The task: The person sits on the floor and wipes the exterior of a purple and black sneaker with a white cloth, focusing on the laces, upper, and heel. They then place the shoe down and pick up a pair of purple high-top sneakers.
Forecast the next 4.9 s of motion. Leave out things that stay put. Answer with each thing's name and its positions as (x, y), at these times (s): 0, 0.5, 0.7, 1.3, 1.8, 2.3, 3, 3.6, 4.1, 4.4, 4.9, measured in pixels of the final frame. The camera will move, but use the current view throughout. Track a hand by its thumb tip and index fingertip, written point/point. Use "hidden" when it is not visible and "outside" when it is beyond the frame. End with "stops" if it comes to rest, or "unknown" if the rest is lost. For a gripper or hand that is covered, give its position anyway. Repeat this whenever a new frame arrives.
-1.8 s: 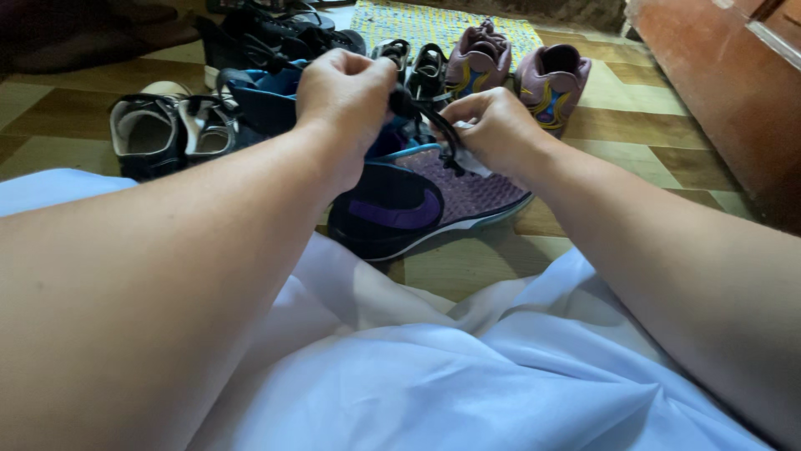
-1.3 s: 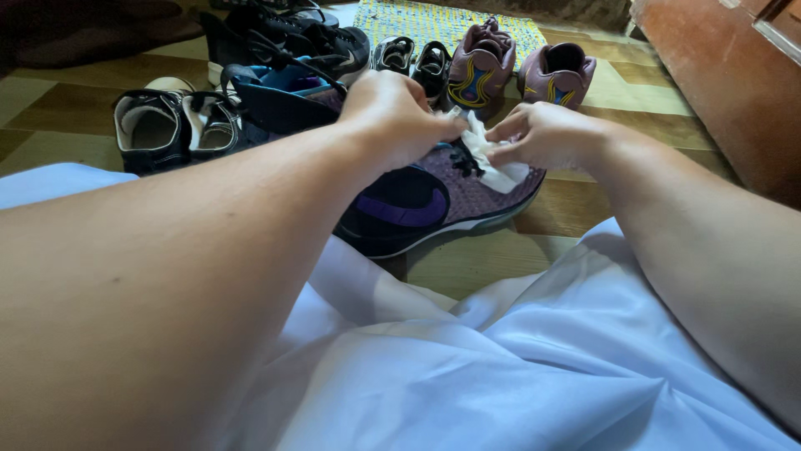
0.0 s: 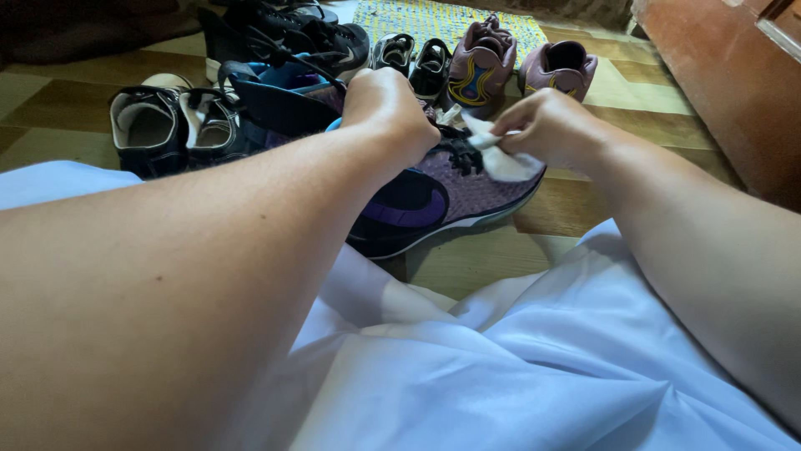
white wiping cloth: (503, 154) (480, 175) (486, 151) (534, 175) (521, 191) (499, 104) (384, 98) (520, 164) hidden hidden hidden
purple and black knit sneaker: (441, 197) (435, 199) (435, 195) (420, 192) (436, 203) (468, 221) (478, 202) (444, 211) (442, 216) (482, 194) (676, 136)
purple and black knit sneaker: (285, 100) (285, 100) (285, 100) (309, 149) (347, 193) (375, 144) (342, 140) (357, 220) (373, 188) (398, 177) (573, 142)
left hand: (426, 134)/(403, 125) (420, 136)/(400, 117) (422, 136)/(408, 116) (395, 96)/(374, 88) (393, 130)/(401, 99) (499, 254)/(481, 168) (464, 267)/(455, 197) (418, 167)/(400, 128) (398, 168)/(356, 146) (423, 130)/(384, 156) (412, 157)/(396, 176)
right hand: (495, 147)/(486, 133) (465, 156)/(452, 146) (474, 137)/(464, 129) (525, 152)/(515, 150) (509, 170)/(501, 156) (496, 93)/(495, 83) (408, 121)/(402, 113) (491, 143)/(498, 168) (395, 160)/(462, 184) (454, 142)/(497, 147) (705, 93)/(724, 95)

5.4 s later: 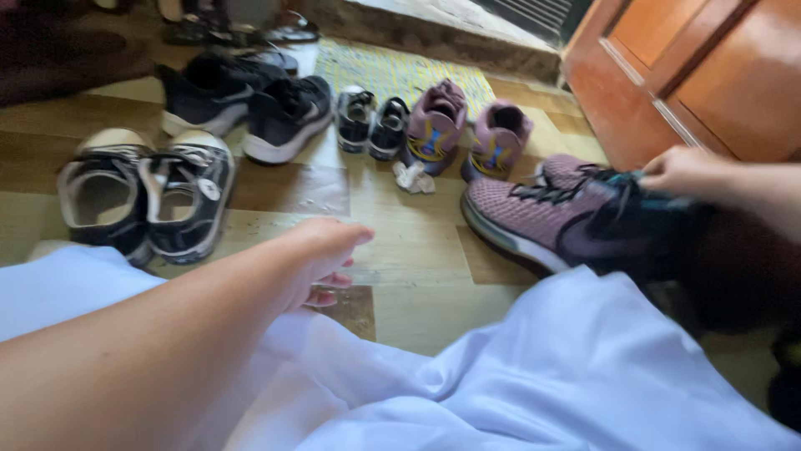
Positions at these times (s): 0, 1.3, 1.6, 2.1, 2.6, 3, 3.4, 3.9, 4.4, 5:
white wiping cloth: hidden (508, 161) (471, 155) (523, 105) (489, 247) (445, 286) (470, 253) (520, 206) (481, 297) (481, 297)
purple and black knit sneaker: (619, 200) (626, 245) stops
purple and black knit sneaker: (576, 228) (536, 237) stops
mauve sneaker with yellow heel design: (434, 125) (434, 125) (423, 118) (440, 74) (338, 197) (324, 217) (338, 233) (339, 243) (355, 274) (341, 278)
mauve sneaker with yellow heel design: (498, 140) (475, 144) (472, 152) (496, 119) (451, 231) (408, 199) (429, 272) stops
left hand: (373, 231)/(359, 241) (362, 263)/(350, 271) (363, 261)/(351, 271) (353, 252)/(343, 261) (309, 224)/(318, 237) (311, 222)/(313, 236) (313, 186)/(287, 186) (343, 186)/(322, 186) (360, 178)/(346, 163) (322, 186)/(317, 186)
right hand: (632, 190)/(641, 187) (487, 161)/(477, 122) (439, 147)/(448, 124) (493, 75)/(499, 69) (426, 213)/(428, 174) (385, 263)/(392, 218) (417, 223)/(416, 213) (502, 175)/(492, 167) (373, 166)/(368, 161) (336, 190)/(342, 186)

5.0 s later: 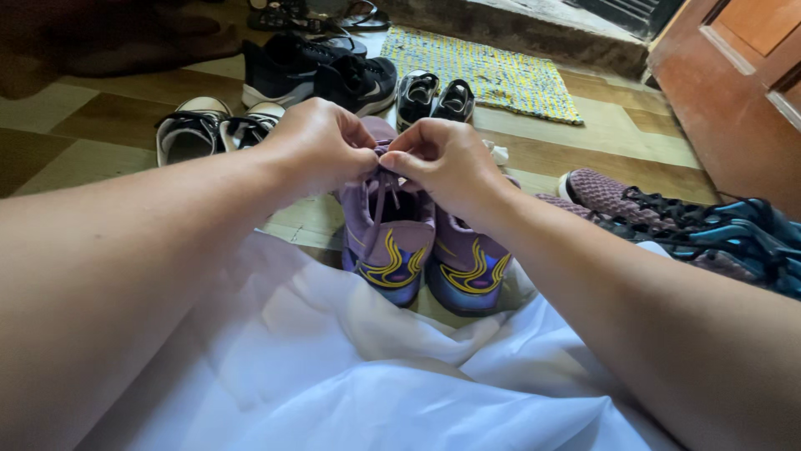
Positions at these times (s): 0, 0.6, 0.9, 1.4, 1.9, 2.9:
left hand: (376, 158)/(371, 159) (386, 126)/(393, 146) (384, 133)/(384, 151) (375, 135)/(382, 150) (399, 24)/(393, 18) (421, 194)/(414, 183)
right hand: (389, 162)/(394, 160) (408, 152)/(404, 158) (399, 149)/(404, 153) (472, 94)/(444, 109) (403, 126)/(399, 122) (547, 221)/(550, 229)

